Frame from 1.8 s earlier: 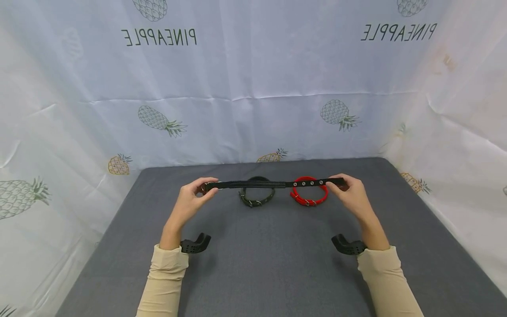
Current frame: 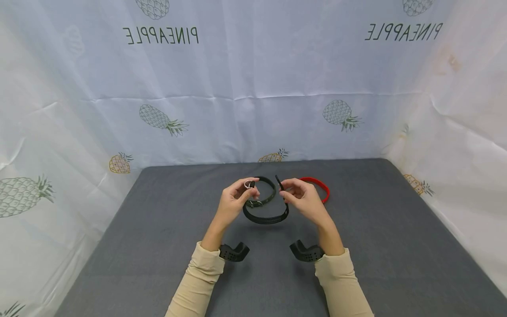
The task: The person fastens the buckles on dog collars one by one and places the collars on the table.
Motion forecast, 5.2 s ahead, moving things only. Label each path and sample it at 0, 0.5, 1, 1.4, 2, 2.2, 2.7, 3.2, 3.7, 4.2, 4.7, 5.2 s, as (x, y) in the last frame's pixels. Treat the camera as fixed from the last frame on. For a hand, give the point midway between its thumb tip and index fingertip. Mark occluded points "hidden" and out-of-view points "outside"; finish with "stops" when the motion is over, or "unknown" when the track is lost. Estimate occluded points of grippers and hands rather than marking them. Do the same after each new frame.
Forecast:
left hand: (256, 186) (258, 187) (263, 198) (264, 202) (268, 203) (266, 195) (262, 197) (265, 198) (263, 193) stops
right hand: (281, 191) (277, 192) (275, 196) (271, 200) (265, 198) (269, 194) (269, 194) (266, 196) (268, 194) (264, 195) stops

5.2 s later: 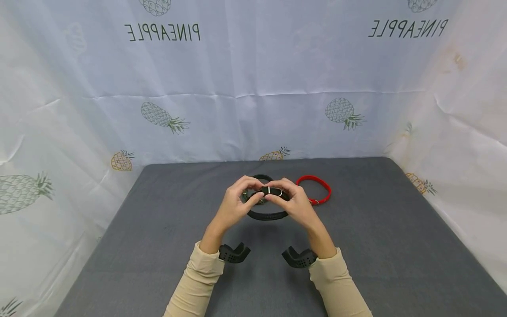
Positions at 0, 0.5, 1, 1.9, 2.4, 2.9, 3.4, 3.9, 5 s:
left hand: (263, 193) (260, 191) (257, 188) (248, 182) (254, 185) (264, 189) (268, 192) (268, 194) (267, 198)
right hand: (266, 193) (267, 192) (267, 192) (272, 189) (274, 187) (273, 188) (271, 188) (269, 187) (268, 193)

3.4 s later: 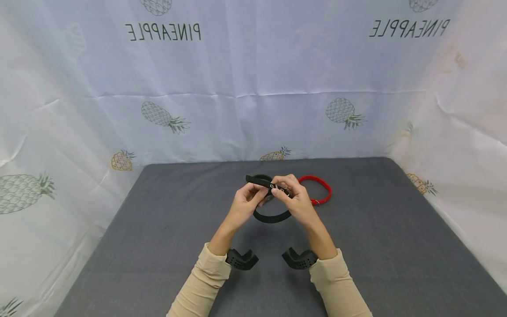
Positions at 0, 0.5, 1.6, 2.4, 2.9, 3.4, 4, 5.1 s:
right hand: (272, 188) (270, 187) (269, 193) (282, 184) (281, 184) (278, 189) stops

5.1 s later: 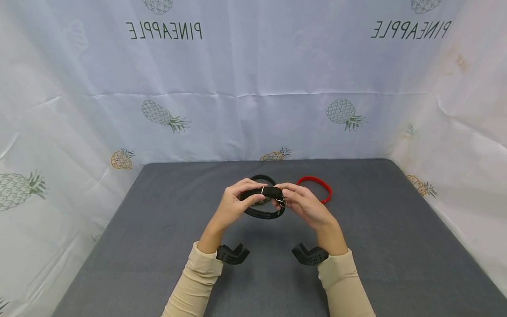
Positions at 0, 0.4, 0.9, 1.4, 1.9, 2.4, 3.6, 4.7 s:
black dog collar: (263, 202) (263, 202) (263, 202) (263, 200) (258, 196) (255, 194) (227, 183) (214, 187)
left hand: (265, 193) (265, 194) (266, 195) (263, 192) (255, 185) (251, 183) (200, 201) (201, 213)
right hand: (277, 193) (277, 199) (277, 199) (275, 195) (276, 198) (276, 196) (237, 190) (215, 197)

